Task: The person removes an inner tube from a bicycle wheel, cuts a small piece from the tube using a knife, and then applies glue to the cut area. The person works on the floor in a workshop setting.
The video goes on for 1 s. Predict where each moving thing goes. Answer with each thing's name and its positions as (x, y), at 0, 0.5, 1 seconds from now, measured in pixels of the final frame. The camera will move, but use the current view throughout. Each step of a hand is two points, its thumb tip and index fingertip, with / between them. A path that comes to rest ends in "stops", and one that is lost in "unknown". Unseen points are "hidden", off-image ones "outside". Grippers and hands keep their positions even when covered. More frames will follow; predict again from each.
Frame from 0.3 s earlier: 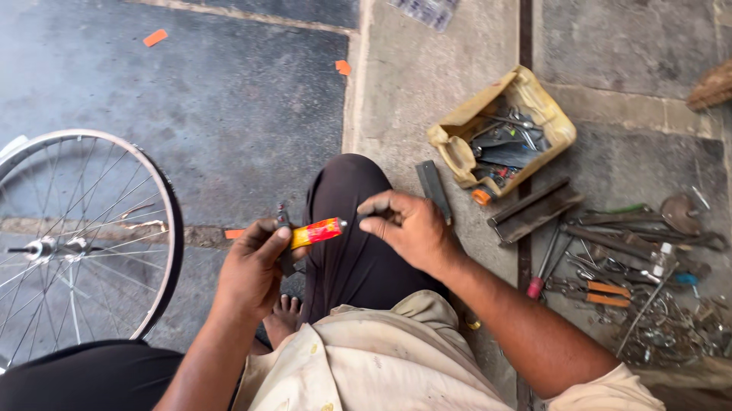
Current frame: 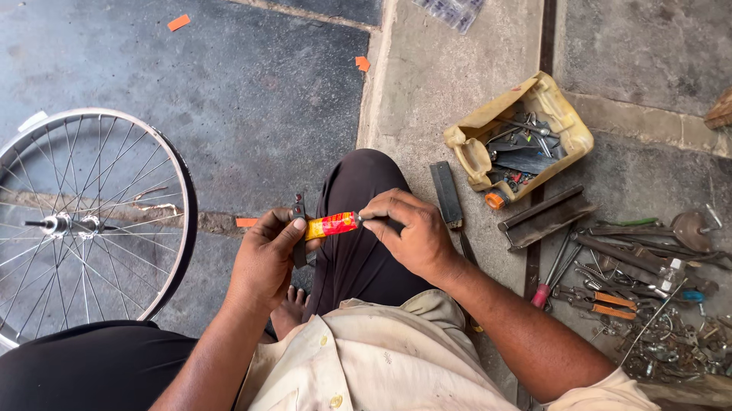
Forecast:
red and yellow glue tube: (331, 225) (336, 225) (432, 174)
right hand: (366, 225)/(366, 213) (369, 209)/(366, 202) (475, 170)/(473, 159)

